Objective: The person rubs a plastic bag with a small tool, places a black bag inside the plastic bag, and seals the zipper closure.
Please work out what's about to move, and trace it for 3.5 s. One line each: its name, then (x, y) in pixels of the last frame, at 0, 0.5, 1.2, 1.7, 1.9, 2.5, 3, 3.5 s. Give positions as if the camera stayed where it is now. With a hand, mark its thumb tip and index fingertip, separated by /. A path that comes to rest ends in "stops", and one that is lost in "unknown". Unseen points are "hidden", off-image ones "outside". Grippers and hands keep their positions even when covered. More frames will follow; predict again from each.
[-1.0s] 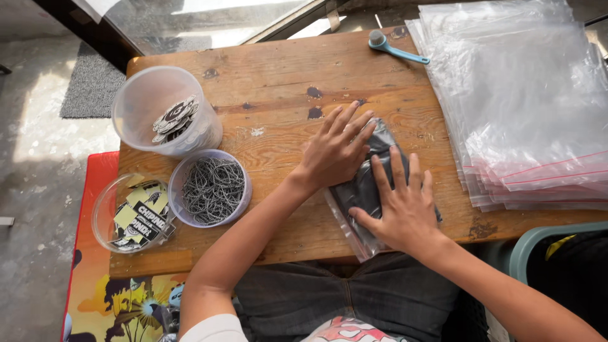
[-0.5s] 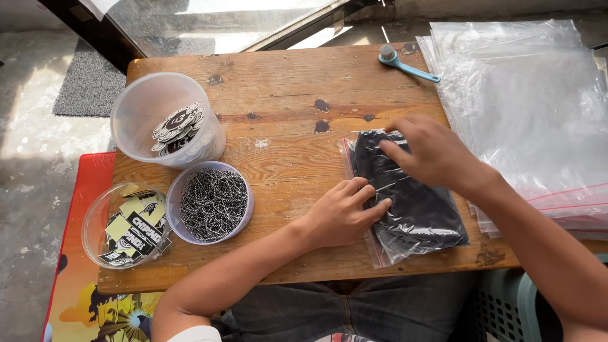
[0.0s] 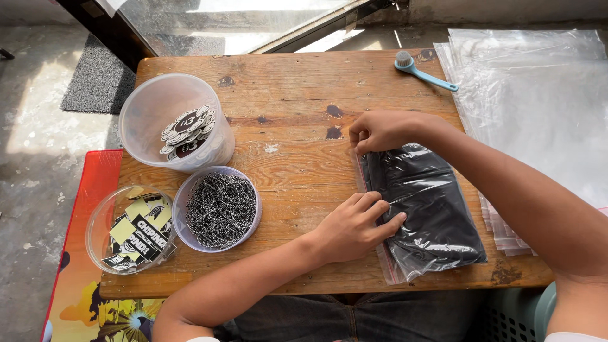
left hand: (392, 235)/(399, 225) (394, 235)/(401, 225) (393, 235)/(400, 225) (393, 235)/(402, 224) (393, 235)/(402, 224) (393, 236)/(403, 225) (394, 235)/(405, 225) (383, 224)/(400, 218)
right hand: (357, 158)/(359, 156) (362, 161)/(367, 161) (359, 160)/(361, 161) (361, 162)/(364, 162) (362, 164)/(364, 165) (360, 169)/(363, 170) (360, 160)/(368, 159) (358, 161)/(362, 142)

